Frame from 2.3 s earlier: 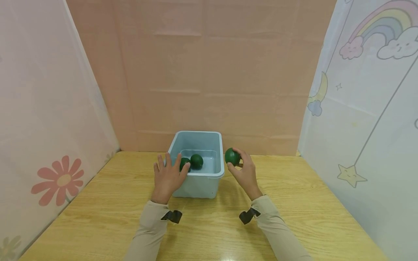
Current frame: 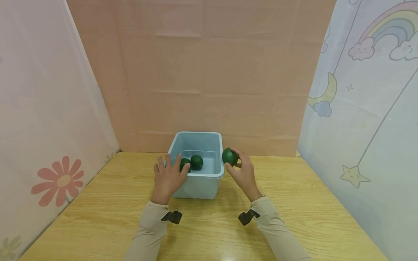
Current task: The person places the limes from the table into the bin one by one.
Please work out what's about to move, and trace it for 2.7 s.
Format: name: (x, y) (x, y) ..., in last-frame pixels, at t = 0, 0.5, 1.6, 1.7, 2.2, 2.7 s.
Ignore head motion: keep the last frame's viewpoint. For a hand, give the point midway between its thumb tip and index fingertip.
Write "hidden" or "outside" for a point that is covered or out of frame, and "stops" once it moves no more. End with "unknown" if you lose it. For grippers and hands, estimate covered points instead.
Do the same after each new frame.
dark green lime: (230, 157) (230, 156) (223, 156) (223, 157) (220, 159) (216, 161)
right hand: (231, 157) (231, 157) (226, 158) (225, 159) (222, 161) (219, 163)

